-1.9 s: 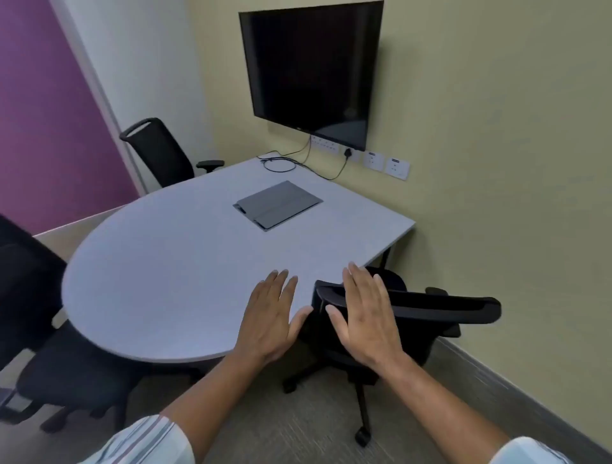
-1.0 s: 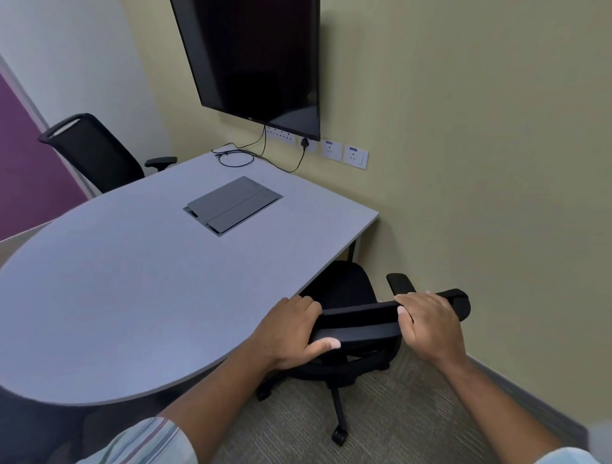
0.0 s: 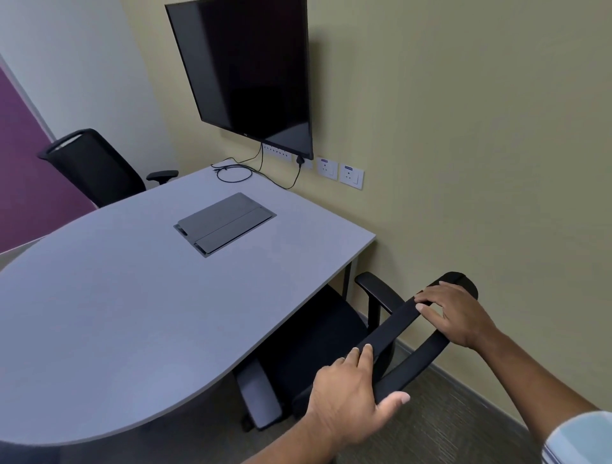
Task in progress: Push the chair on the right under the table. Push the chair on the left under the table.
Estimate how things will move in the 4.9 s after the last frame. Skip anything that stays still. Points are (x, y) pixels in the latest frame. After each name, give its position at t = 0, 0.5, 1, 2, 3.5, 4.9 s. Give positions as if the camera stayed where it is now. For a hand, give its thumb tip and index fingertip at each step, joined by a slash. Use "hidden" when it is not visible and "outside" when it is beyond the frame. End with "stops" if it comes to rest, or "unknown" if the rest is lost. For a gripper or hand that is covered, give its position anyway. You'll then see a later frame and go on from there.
black office chair: (361, 349) (368, 333) (352, 314) (344, 296) (312, 328) (312, 328)
left hand: (407, 393)/(364, 339) (399, 362)/(356, 323) (371, 336)/(336, 303) (364, 308)/(329, 284) (233, 313)/(206, 289) outside
right hand: (419, 303)/(416, 304) (405, 287)/(403, 287) (380, 267)/(380, 274) (369, 250)/(369, 253) (282, 261)/(294, 233) outside

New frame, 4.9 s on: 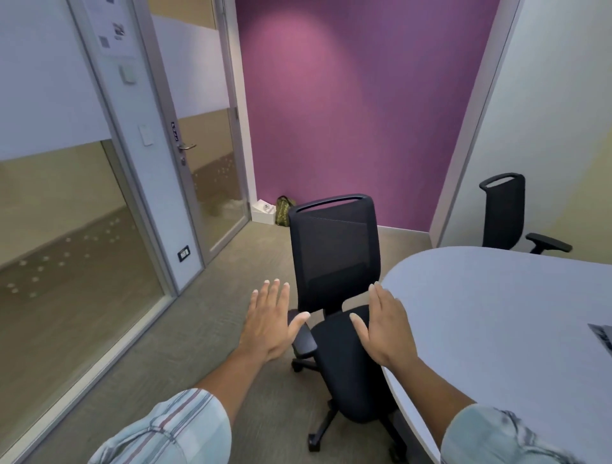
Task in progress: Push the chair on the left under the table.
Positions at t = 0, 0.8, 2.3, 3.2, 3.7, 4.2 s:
black office chair: (339, 306) (339, 306) (327, 273) (323, 289) (308, 293) (293, 305)
left hand: (306, 311)/(284, 282) (296, 212)/(288, 199) (291, 217)/(292, 214) (301, 213)/(312, 221) (289, 220)/(300, 225) (271, 236)/(284, 240)
right hand: (354, 312)/(371, 286) (312, 216)/(329, 205) (296, 220)/(312, 226) (275, 227)/(305, 235) (264, 233)/(286, 248) (244, 262)/(260, 271)

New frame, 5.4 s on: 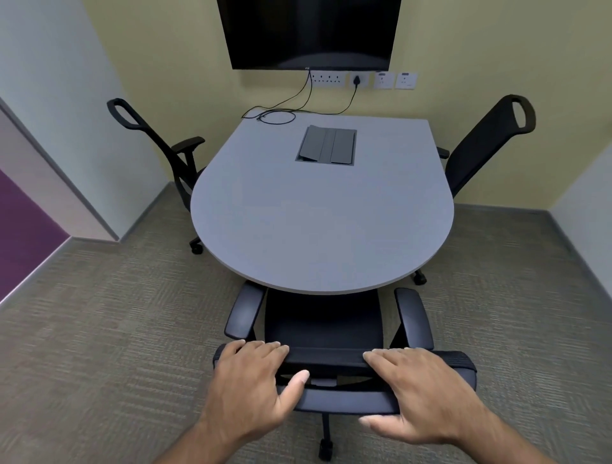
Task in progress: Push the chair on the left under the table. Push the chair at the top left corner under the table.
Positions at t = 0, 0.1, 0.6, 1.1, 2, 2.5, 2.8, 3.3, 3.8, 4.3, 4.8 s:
black office chair: (330, 359) (329, 359) (328, 371) (323, 374) (238, 329) hidden hidden hidden hidden hidden hidden
left hand: (300, 373)/(282, 356) (296, 370)/(278, 355) (300, 371)/(277, 371) (298, 379)/(270, 391) (164, 220)/(146, 190) (131, 161)/(120, 141) (121, 139)/(110, 121) (100, 103)/(94, 92) (116, 94)/(116, 85) (120, 100)/(134, 99) (123, 104)/(133, 109)
right hand: (360, 418)/(371, 367) (354, 418)/(368, 366) (356, 425)/(371, 367) (357, 403)/(364, 362) (187, 219)/(218, 192) (153, 157)/(184, 144) (136, 135)/(167, 126) (115, 107)/(141, 101) (111, 101)/(140, 97) (113, 112)/(147, 114) (103, 115)/(138, 115)

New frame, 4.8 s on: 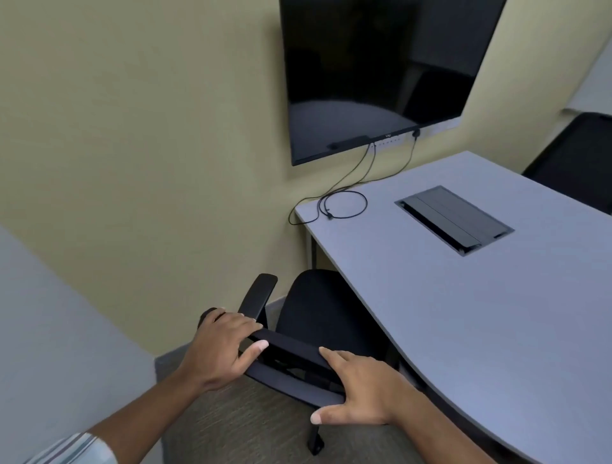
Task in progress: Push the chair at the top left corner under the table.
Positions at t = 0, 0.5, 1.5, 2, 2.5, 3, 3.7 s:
black office chair: (301, 354) (294, 355) (301, 337) (310, 311) (315, 291) (317, 278) (319, 276)
left hand: (263, 340)/(259, 330) (231, 327)/(238, 315) (243, 292)/(251, 287) (270, 268)/(277, 266) (287, 240)/(292, 239) (295, 221)/(301, 226) (300, 221)/(300, 218)
right hand: (313, 419)/(322, 345) (251, 424)/(283, 350) (251, 376)/(283, 329) (290, 335)/(308, 296) (301, 299)/(321, 266) (306, 279)/(329, 253) (309, 277)/(333, 250)

